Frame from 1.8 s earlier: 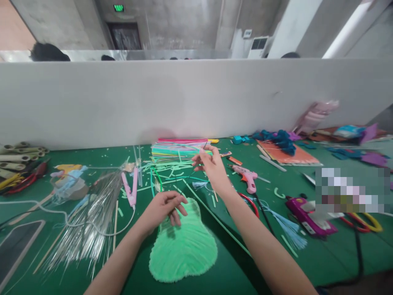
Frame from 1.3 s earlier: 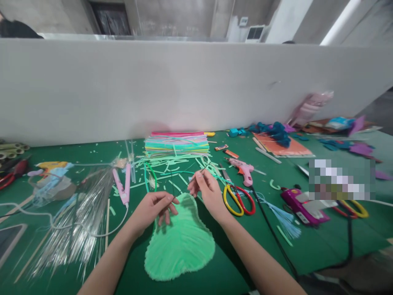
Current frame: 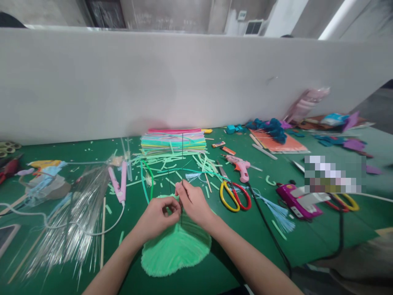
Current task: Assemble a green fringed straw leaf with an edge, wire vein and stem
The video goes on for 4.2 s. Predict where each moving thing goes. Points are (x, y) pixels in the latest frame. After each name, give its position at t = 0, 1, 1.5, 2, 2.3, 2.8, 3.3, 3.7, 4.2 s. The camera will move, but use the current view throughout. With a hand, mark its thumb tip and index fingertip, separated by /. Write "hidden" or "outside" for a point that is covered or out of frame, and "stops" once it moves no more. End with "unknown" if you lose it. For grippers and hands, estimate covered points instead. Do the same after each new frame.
green fuzzy leaf: (177, 243) (177, 243) (177, 243) (177, 243) (178, 245) (180, 250) (187, 252) (188, 256) (188, 257)
dark green floral wire: (182, 180) (190, 175) (185, 178) (186, 171) (190, 166) (188, 167) (194, 167) (191, 164) (194, 161)
left hand: (179, 213)/(181, 215) (153, 196)/(142, 203) (176, 204)/(174, 212) (172, 194)/(172, 198) (178, 208)/(168, 192) (176, 207)/(169, 196) (185, 210)/(183, 204) (187, 212)/(184, 207) (186, 214)/(184, 209)
right hand: (178, 184)/(177, 195) (184, 180)/(180, 190) (178, 184)/(175, 194) (181, 179)/(181, 183) (183, 178)/(184, 180) (184, 177)/(184, 176) (188, 174)/(188, 169) (185, 177)/(184, 170) (187, 178)/(186, 170)

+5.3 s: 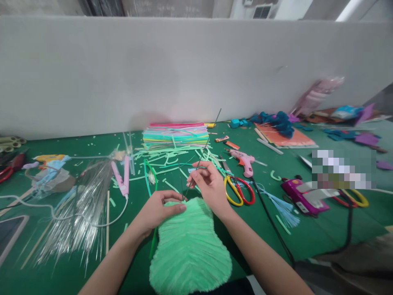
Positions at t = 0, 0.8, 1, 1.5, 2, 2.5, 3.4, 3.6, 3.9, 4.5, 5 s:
green fuzzy leaf: (190, 248) (189, 248) (189, 248) (191, 250) (193, 249) (191, 251) (162, 227) (137, 214) (88, 225) (121, 134) (158, 147)
dark green floral wire: (202, 155) (203, 154) (199, 154) (184, 160) (179, 161) (178, 160) (208, 165) (200, 168) (188, 174) (179, 199) (171, 225)
right hand: (193, 171)/(194, 167) (192, 171)/(194, 167) (190, 173)/(191, 168) (182, 179)/(182, 172) (180, 186)/(177, 187) (181, 182)/(178, 186) (215, 154)/(210, 155) (212, 155)/(209, 158) (198, 165)/(196, 170) (191, 235)/(183, 215) (178, 179)/(169, 186)

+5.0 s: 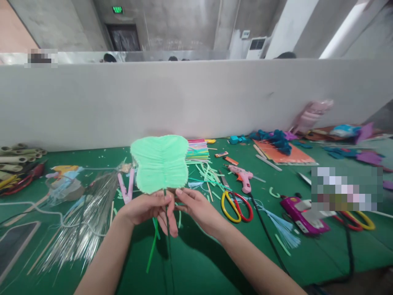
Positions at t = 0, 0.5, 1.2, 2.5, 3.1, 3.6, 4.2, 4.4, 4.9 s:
green fuzzy leaf: (161, 163) (176, 164) (190, 159) (206, 154) (214, 154) (218, 155) (210, 152) (208, 150) (214, 153)
dark green floral wire: (168, 234) (172, 226) (177, 222) (176, 215) (175, 206) (174, 201) (175, 205) (175, 207) (175, 203)
left hand: (174, 196)/(172, 214) (182, 198)/(182, 215) (185, 202)/(187, 201) (180, 218)/(175, 223) (175, 214)/(173, 219) (170, 211)/(169, 214) (174, 211)/(171, 217) (173, 216)/(171, 219) (169, 214)/(167, 219)
right hand: (177, 191)/(169, 197) (172, 190)/(172, 183) (184, 180)/(182, 179) (192, 173)/(192, 172) (195, 171)/(194, 171) (196, 171)/(195, 171) (191, 169)/(192, 169) (190, 168)/(190, 169) (194, 169)/(193, 169)

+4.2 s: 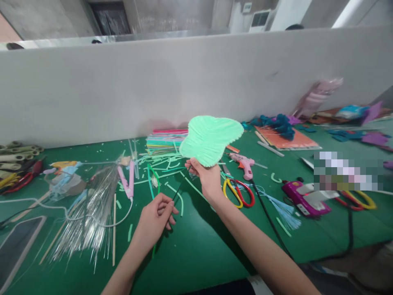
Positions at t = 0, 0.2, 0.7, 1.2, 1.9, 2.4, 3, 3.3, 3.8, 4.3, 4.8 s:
green fuzzy leaf: (210, 139) (207, 137) (214, 140) (221, 140) (177, 169) (179, 181) stops
dark green floral wire: (176, 195) (176, 196) (176, 193) (176, 185) (169, 187) (174, 184) (175, 178) (178, 172) (185, 186) (187, 187) (187, 192)
scissors with red and yellow handles: (235, 186) (235, 186) (235, 186) (235, 186) (235, 186) (232, 186) (253, 194) (224, 230) (204, 228) (203, 230) (200, 234)
left hand: (175, 201)/(173, 207) (174, 206)/(173, 208) (171, 204)/(169, 209) (166, 206)/(165, 212) (163, 211)/(159, 220) (170, 205)/(168, 213) (171, 199)/(168, 208) (173, 196)/(169, 205) (179, 200)/(178, 207) (179, 203)/(175, 210) (180, 205)/(176, 211)
right hand: (191, 158)/(191, 159) (190, 157)/(189, 158) (193, 158)/(193, 158) (203, 154)/(202, 154) (174, 192)/(176, 190) (234, 196)/(239, 186) (241, 205)/(239, 189) (223, 291)/(205, 209) (204, 280)/(190, 213) (199, 278)/(191, 224) (199, 290)/(186, 221)

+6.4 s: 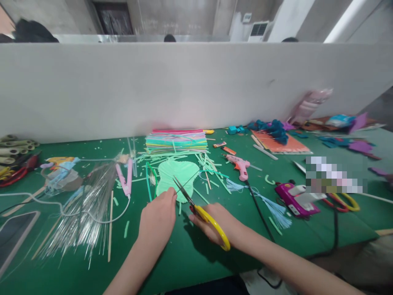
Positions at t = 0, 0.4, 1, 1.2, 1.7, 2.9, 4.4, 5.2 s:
dark green floral wire: (186, 183) (185, 183) (184, 184) (183, 183) (183, 182) (176, 170) (178, 206) (177, 198)
scissors with red and yellow handles: (201, 213) (200, 212) (198, 212) (197, 212) (204, 212) (213, 211) (226, 188) (226, 188)
left hand: (174, 197)/(175, 202) (172, 196)/(173, 200) (170, 198)/(170, 203) (170, 198)/(170, 204) (169, 196)/(169, 201) (166, 192)/(164, 198) (173, 212)/(174, 215) (174, 206)/(172, 204)
right hand: (191, 216)/(201, 226) (194, 215)/(200, 227) (193, 213)/(198, 225) (192, 213)/(198, 224) (208, 221)/(198, 232) (200, 214)/(211, 227) (190, 203)/(184, 201) (184, 201)/(182, 200)

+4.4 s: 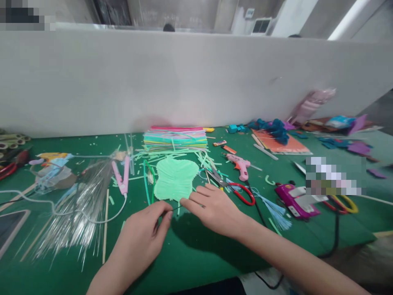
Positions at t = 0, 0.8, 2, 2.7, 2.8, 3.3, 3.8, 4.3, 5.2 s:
dark green floral wire: (177, 207) (175, 199) (169, 190) (169, 201) (169, 201) (170, 209) (168, 224) (166, 247) (162, 240)
left hand: (171, 214)/(173, 217) (172, 207)/(171, 205) (161, 200)/(167, 190) (164, 207)/(169, 211) (164, 207)/(169, 209) (161, 213)/(168, 220) (162, 225)/(157, 244) (162, 246)/(161, 267) (153, 244)/(160, 269)
right hand: (189, 204)/(183, 202) (183, 203)/(180, 201) (181, 196)/(174, 193) (180, 206)/(174, 204) (180, 205)/(173, 203) (184, 210)/(172, 212) (182, 224)/(173, 229) (177, 245)/(168, 257) (166, 243)/(172, 247)

